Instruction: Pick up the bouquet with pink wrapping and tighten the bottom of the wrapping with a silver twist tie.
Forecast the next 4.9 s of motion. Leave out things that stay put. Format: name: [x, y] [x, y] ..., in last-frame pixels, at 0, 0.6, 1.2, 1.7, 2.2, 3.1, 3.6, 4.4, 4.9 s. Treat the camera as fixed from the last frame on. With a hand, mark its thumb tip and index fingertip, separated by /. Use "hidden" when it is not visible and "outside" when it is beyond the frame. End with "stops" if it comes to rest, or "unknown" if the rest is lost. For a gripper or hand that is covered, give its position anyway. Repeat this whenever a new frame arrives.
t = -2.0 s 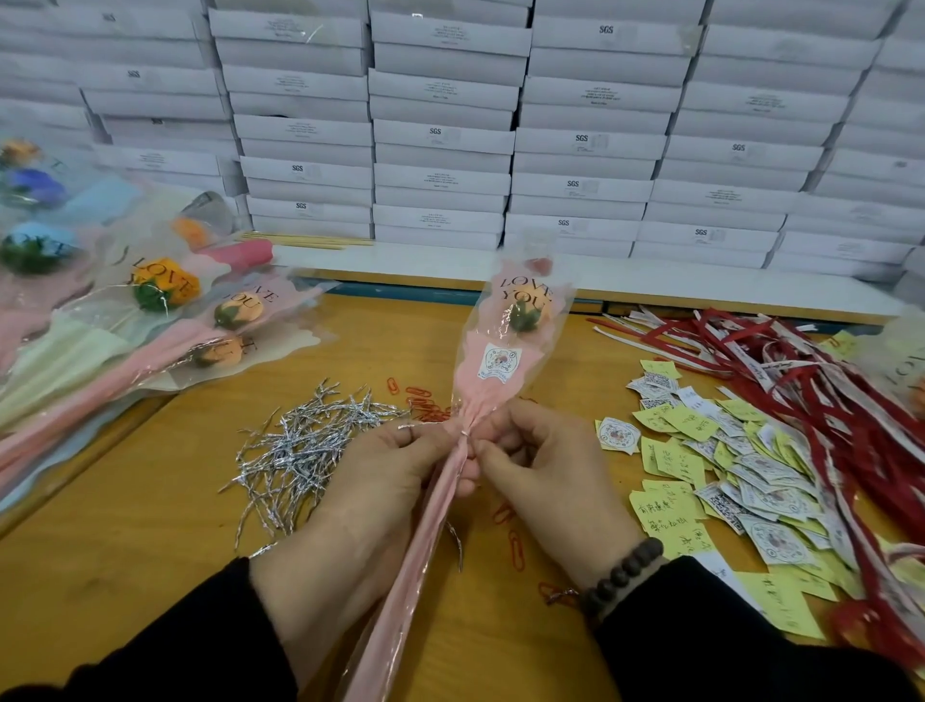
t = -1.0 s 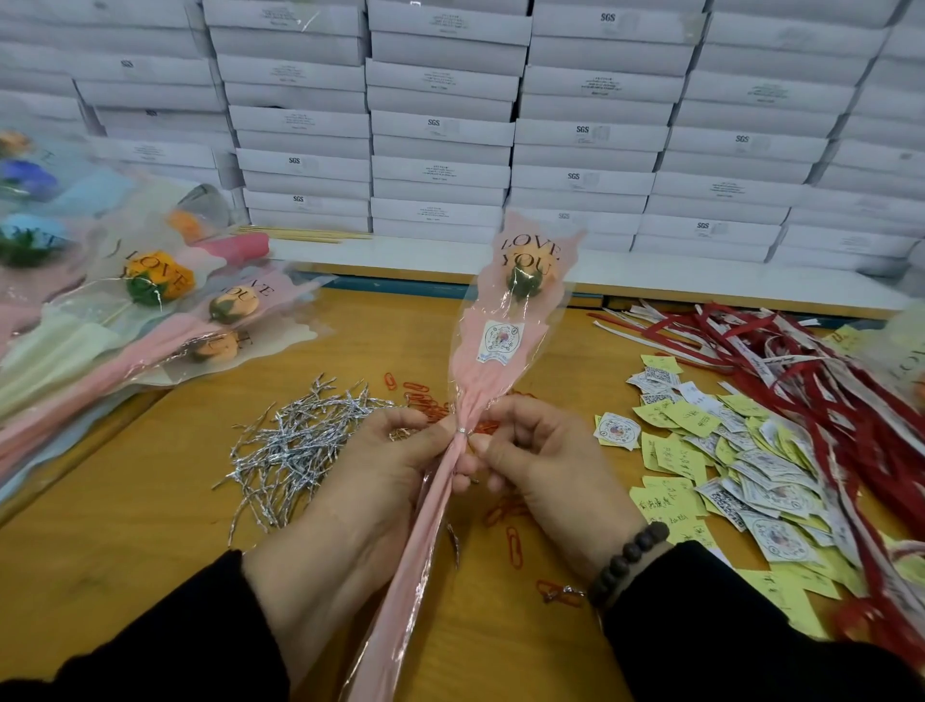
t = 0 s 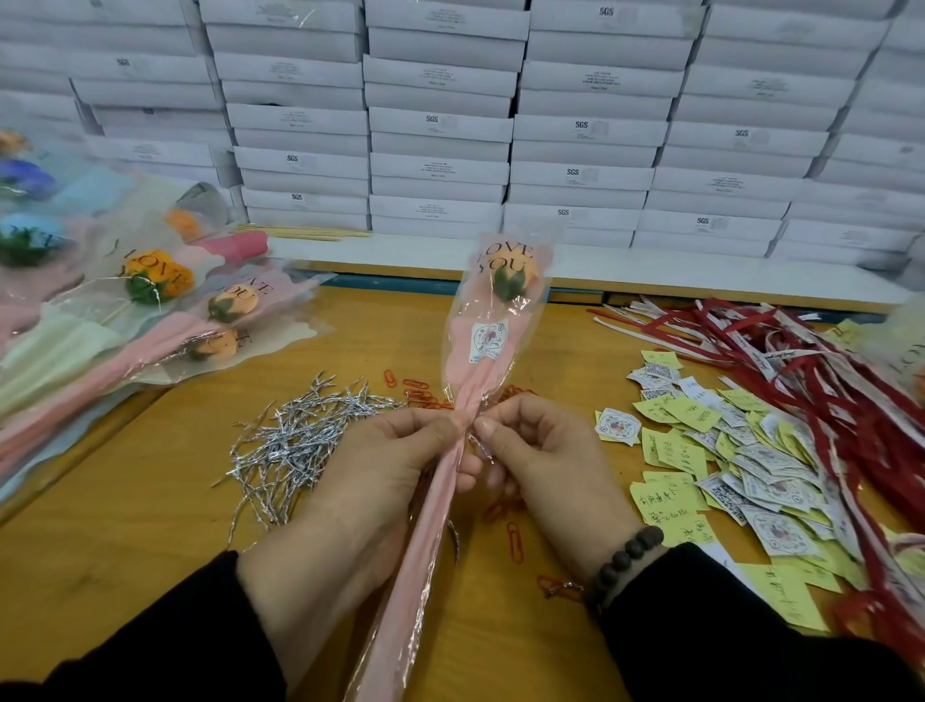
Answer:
pink-wrapped rose bouquet: [461, 424] [446, 422] [471, 423] [452, 422] [464, 426] [470, 423] [468, 425] [480, 436] [486, 435]
left hand: [473, 419]/[480, 427] [460, 408]/[471, 417] [484, 422]/[488, 427] [463, 406]/[466, 419] [474, 418]/[477, 428] [482, 416]/[482, 422] [481, 430]/[483, 432] [492, 436]/[505, 462] [500, 439]/[513, 462]
right hand: [469, 424]/[467, 434] [479, 448]/[471, 431] [477, 421]/[474, 433] [476, 431]/[465, 421] [481, 420]/[477, 424] [463, 447]/[461, 477] [479, 398]/[470, 437] [480, 415]/[489, 450] [483, 412]/[494, 451]

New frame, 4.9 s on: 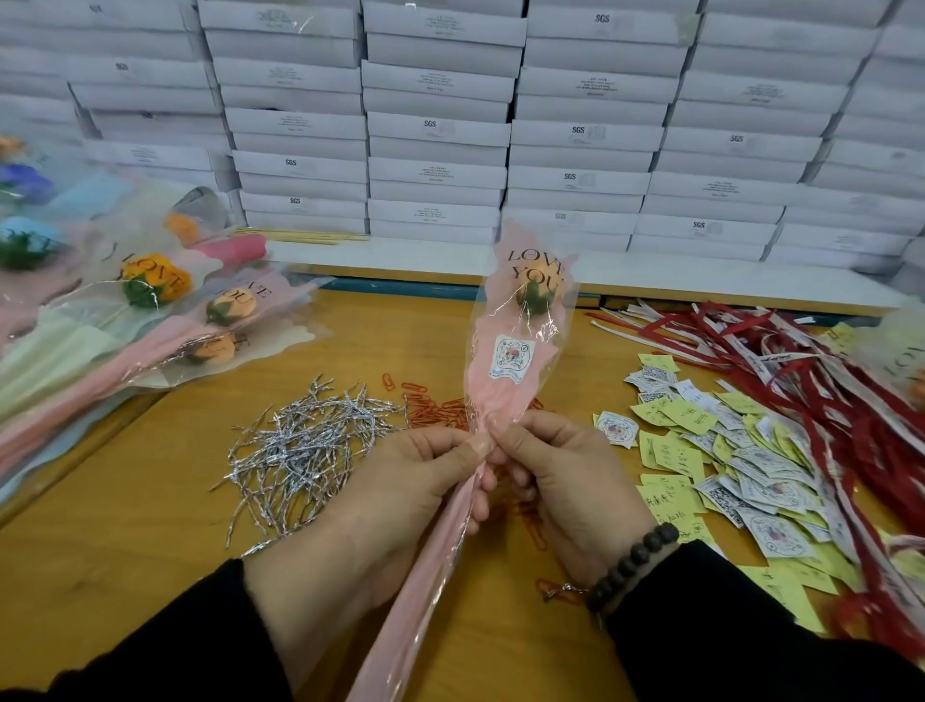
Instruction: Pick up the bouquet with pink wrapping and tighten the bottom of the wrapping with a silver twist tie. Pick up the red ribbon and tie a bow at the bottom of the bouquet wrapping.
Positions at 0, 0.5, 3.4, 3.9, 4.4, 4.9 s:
pink-wrapped rose bouquet: [484, 439] [464, 434] [446, 427] [451, 428] [474, 427] [472, 426]
red ribbon: hidden hidden [908, 311] [617, 441] [564, 505] [533, 493]
left hand: [498, 442]/[511, 465] [474, 420]/[484, 453] [455, 416]/[477, 433] [463, 417]/[486, 435] [488, 421]/[503, 434] [485, 418]/[496, 438]
right hand: [481, 415]/[493, 454] [470, 412]/[466, 432] [913, 83]/[908, 102] [578, 398]/[584, 395] [478, 443]/[477, 447] [474, 460]/[470, 449]

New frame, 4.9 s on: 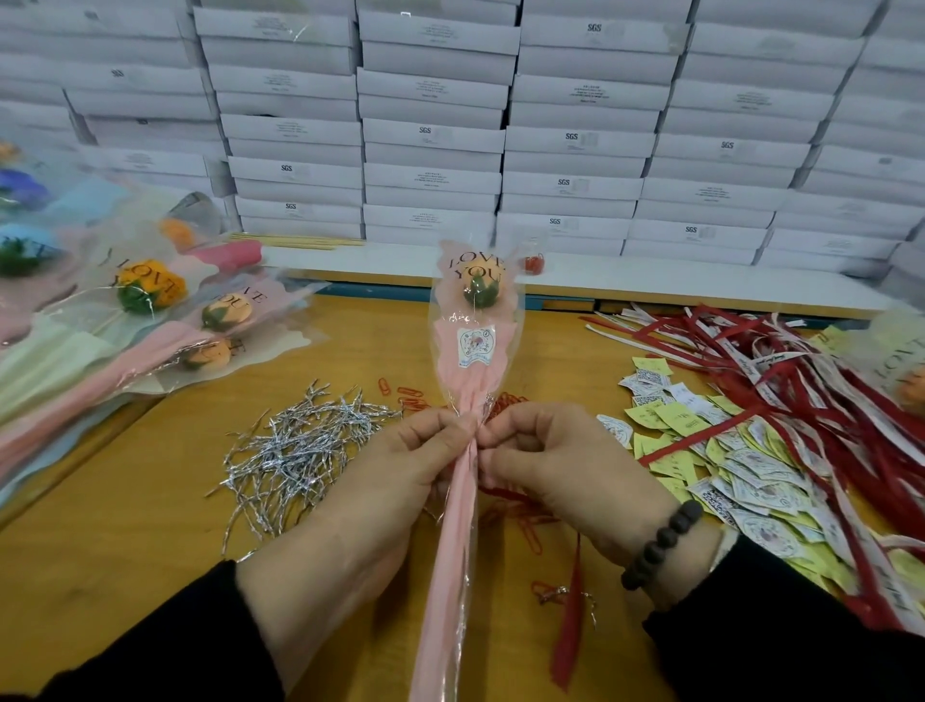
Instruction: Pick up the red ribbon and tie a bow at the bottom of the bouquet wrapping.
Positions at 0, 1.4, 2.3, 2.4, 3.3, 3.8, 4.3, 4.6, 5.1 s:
pink-wrapped rose bouquet: [467, 430] [467, 436] [506, 461] [506, 461] [499, 460] [484, 492] [486, 503] stops
red ribbon: [528, 496] [522, 507] [457, 445] [458, 445] [463, 445] [482, 478] [487, 493] stops
left hand: [480, 422]/[491, 442] [479, 428]/[501, 447] [437, 446]/[433, 428] [428, 443]/[438, 442] [462, 421]/[470, 425] [483, 458]/[482, 454] [483, 468]/[486, 473] [487, 471]/[489, 477] [491, 463]/[485, 476]
right hand: [469, 464]/[465, 453] [496, 429]/[508, 404] [504, 445]/[479, 436] [505, 442]/[479, 436] [498, 448]/[471, 435] [487, 477]/[469, 436] [511, 471]/[525, 470] [525, 482]/[554, 508] [503, 421]/[515, 474]

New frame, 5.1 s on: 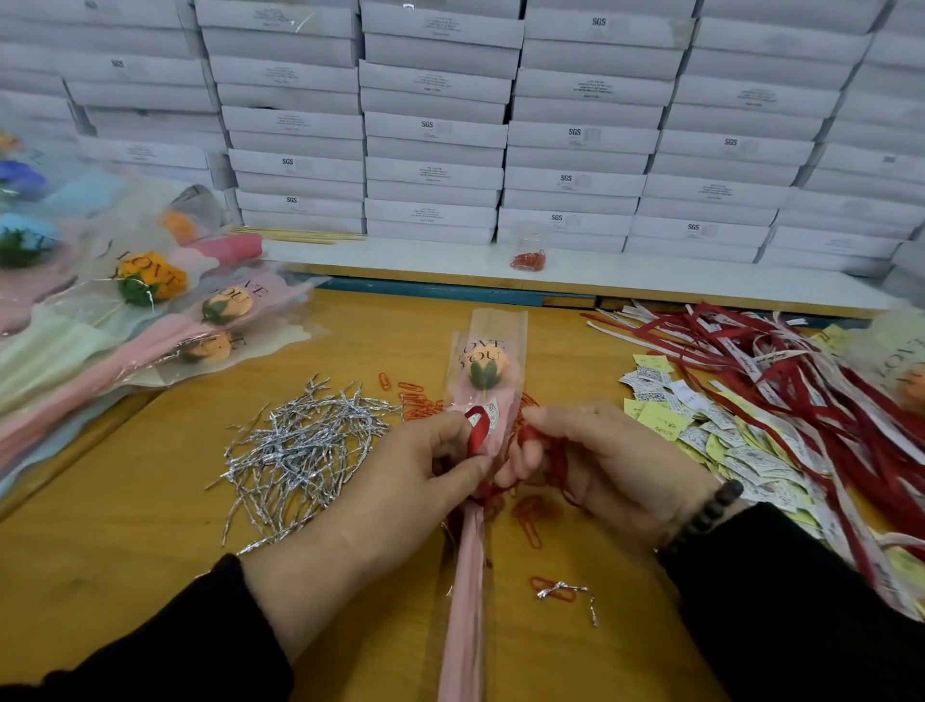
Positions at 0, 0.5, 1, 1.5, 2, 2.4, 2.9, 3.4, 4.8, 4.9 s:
red ribbon: [491, 485] [502, 483] [499, 490] [497, 494] [493, 493] [476, 465] [474, 445] [474, 442] [486, 446] [485, 444]
left hand: [491, 458]/[485, 471] [498, 450]/[492, 474] [493, 451]/[487, 475] [492, 450]/[483, 475] [492, 451]/[481, 472] [481, 434]/[486, 449] [491, 427]/[508, 425] [479, 447]/[484, 453] [468, 430]/[460, 462] [467, 429]/[460, 459]
right hand: [504, 416]/[516, 469] [546, 384]/[516, 355] [519, 420]/[571, 455] [527, 411]/[559, 449] [547, 412]/[554, 426] [490, 438]/[481, 435] [470, 454]/[472, 461] [474, 441]/[482, 426] [514, 462]/[507, 453] [519, 442]/[525, 454]

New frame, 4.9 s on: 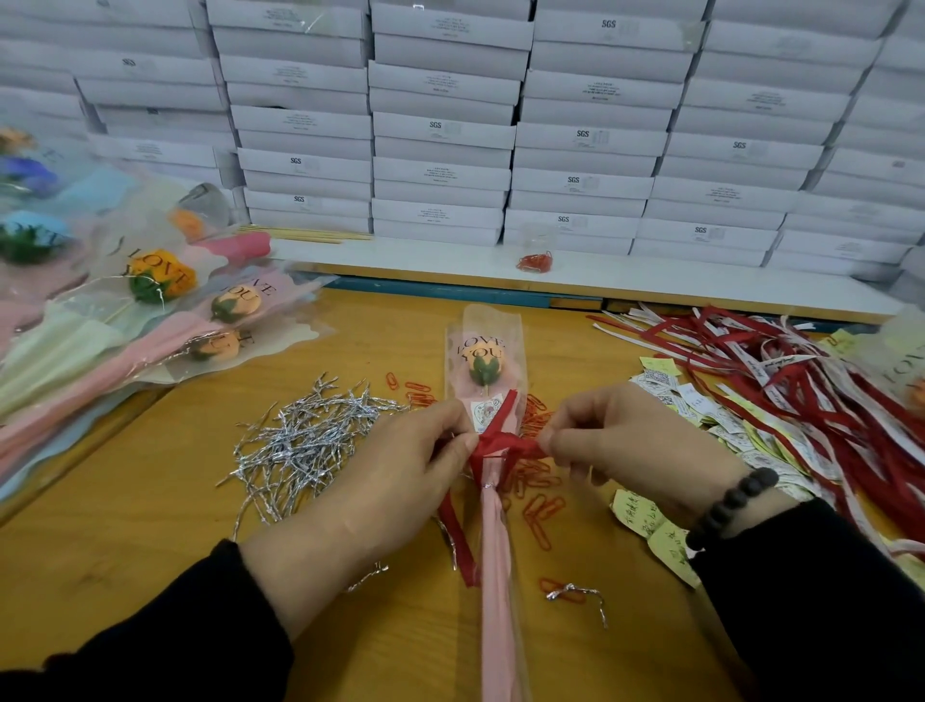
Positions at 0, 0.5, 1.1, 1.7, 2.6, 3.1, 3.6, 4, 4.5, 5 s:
pink-wrapped rose bouquet: [488, 482] [488, 482] [488, 482] [488, 482] [488, 482] [485, 455] [467, 456] [474, 468] [462, 475] [480, 484]
red ribbon: [494, 444] [488, 441] [470, 451] [466, 469] [475, 467] [484, 453] [466, 449] [472, 462] [469, 460] [480, 462]
left hand: [476, 430]/[470, 459] [470, 428]/[463, 457] [450, 427]/[442, 448] [455, 435]/[450, 419] [441, 456]/[442, 458] [476, 464]/[447, 484] [437, 395]/[443, 409] [481, 410]/[454, 471] [489, 428]/[475, 472] [500, 453]/[487, 478]
right hand: [528, 443]/[534, 455] [532, 421]/[551, 408] [553, 464]/[553, 465] [472, 483]/[492, 471] [514, 469]/[520, 479] [526, 453]/[529, 458] [488, 487]/[496, 487] [490, 478]/[496, 483] [505, 427]/[469, 435] [489, 456]/[451, 421]

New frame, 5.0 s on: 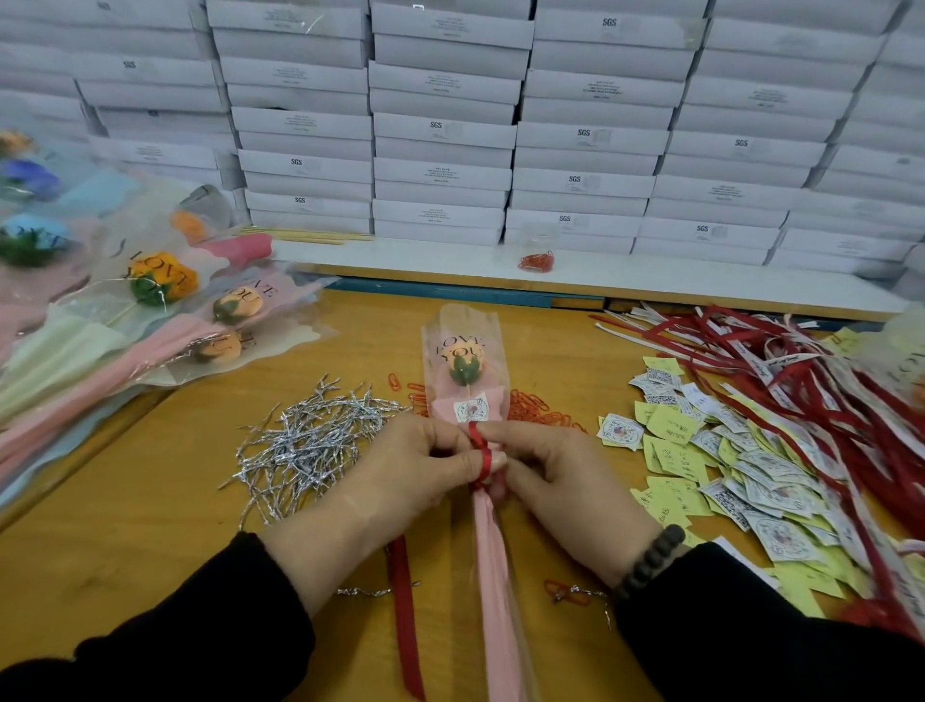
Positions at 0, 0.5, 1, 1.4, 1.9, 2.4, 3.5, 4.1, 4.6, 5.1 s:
pink-wrapped rose bouquet: [480, 485] [480, 485] [480, 485] [480, 485] [480, 485] [480, 485] [480, 485] [480, 485] [485, 483] [487, 466]
red ribbon: [483, 463] [487, 468] [485, 470] [490, 471] [487, 464] [483, 466] [483, 488] [489, 485] [503, 495] [502, 472]
left hand: [503, 454]/[490, 480] [489, 468]/[486, 475] [499, 471]/[484, 476] [495, 476]/[500, 481] [477, 458]/[470, 467] [441, 451]/[436, 464] [418, 467]/[398, 471] [477, 414]/[437, 459] [504, 484]/[469, 504] [496, 471]/[479, 491]
right hand: [492, 457]/[454, 422] [490, 453]/[484, 460] [483, 464]/[453, 450] [489, 456]/[473, 457] [492, 448]/[492, 454] [523, 458]/[522, 463] [536, 494]/[558, 502] [540, 436]/[542, 459] [527, 433]/[521, 456] [569, 362]/[556, 397]

